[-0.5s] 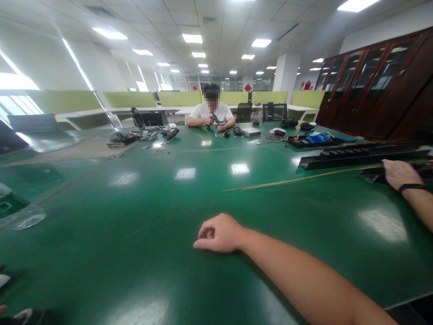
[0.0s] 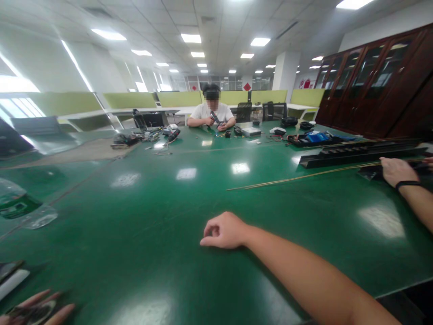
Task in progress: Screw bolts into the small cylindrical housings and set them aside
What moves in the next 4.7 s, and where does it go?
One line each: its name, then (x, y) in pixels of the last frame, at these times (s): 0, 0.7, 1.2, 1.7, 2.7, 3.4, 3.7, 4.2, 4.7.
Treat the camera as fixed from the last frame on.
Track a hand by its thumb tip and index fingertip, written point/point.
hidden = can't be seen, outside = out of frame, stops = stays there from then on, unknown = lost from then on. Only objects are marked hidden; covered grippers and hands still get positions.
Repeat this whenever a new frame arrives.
small metal cylindrical housing with bolt: hidden (173, 209) (199, 223) (202, 220) (202, 225) (201, 224) stops
right hand: (201, 246)/(206, 239) (224, 208)/(231, 214) (218, 225)/(216, 216) (214, 225)/(209, 215) (213, 228)/(209, 225) (213, 228)/(211, 225) stops

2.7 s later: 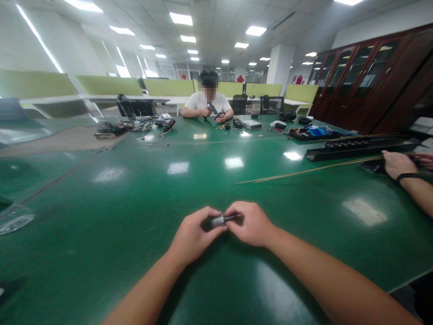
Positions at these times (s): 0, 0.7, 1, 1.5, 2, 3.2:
small metal cylindrical housing with bolt: (218, 220) (217, 219) (217, 219) (216, 218) (215, 217) (207, 212)
left hand: (223, 227)/(222, 219) (221, 225)/(219, 216) (221, 225)/(220, 216) (220, 225)/(218, 214) (219, 223)/(216, 212) (212, 217)/(210, 207)

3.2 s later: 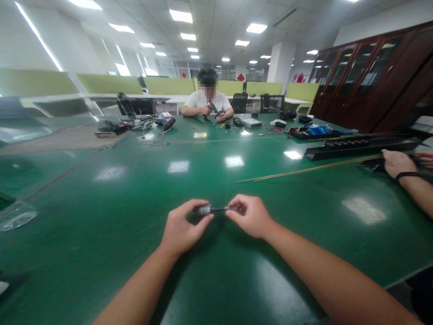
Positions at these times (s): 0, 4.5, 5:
small metal cylindrical housing with bolt: hidden (157, 211) (216, 214)
left hand: (212, 215)/(209, 205) (178, 211)/(174, 200) (219, 220)/(222, 211)
right hand: (228, 213)/(228, 211) (217, 232)/(218, 229) (220, 233)/(225, 231)

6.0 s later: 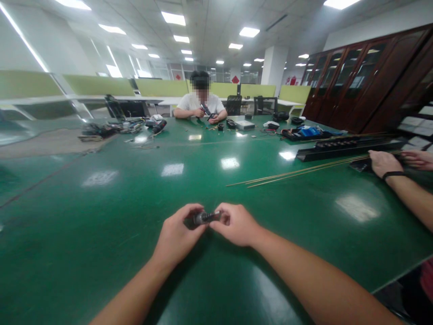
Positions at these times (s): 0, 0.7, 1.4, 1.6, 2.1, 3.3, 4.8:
right hand: (212, 227)/(214, 222) (217, 222)/(212, 214) (216, 223)/(211, 219) (217, 223)/(211, 220) (217, 221)/(213, 218) (215, 218)/(215, 216) (217, 211)/(219, 211)

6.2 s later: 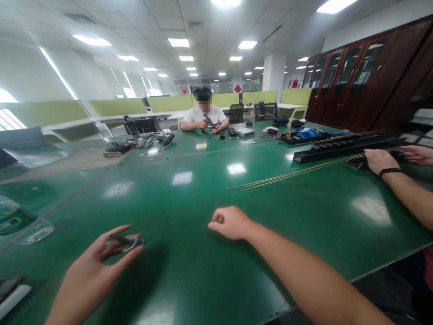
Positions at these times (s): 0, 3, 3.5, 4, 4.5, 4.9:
small metal cylindrical housing with bolt: hidden (138, 220) (197, 214) (204, 217) stops
right hand: (208, 228)/(213, 226) (204, 242)/(206, 235) (212, 229)/(207, 215) (212, 231)/(205, 209) (208, 230)/(203, 215) (207, 231)/(205, 214)

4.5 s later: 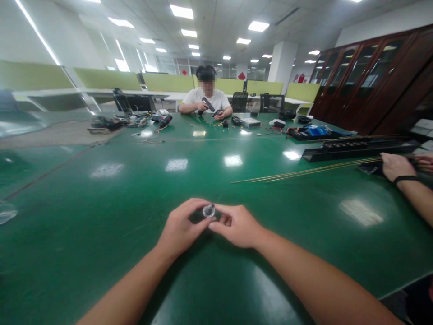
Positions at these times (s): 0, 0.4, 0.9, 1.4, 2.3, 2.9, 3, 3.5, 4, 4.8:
right hand: (211, 227)/(205, 209) (209, 228)/(207, 208) (216, 222)/(214, 207) (220, 219)/(216, 211) (218, 219)/(214, 216) (216, 221)/(214, 219) (216, 220)/(214, 219) stops

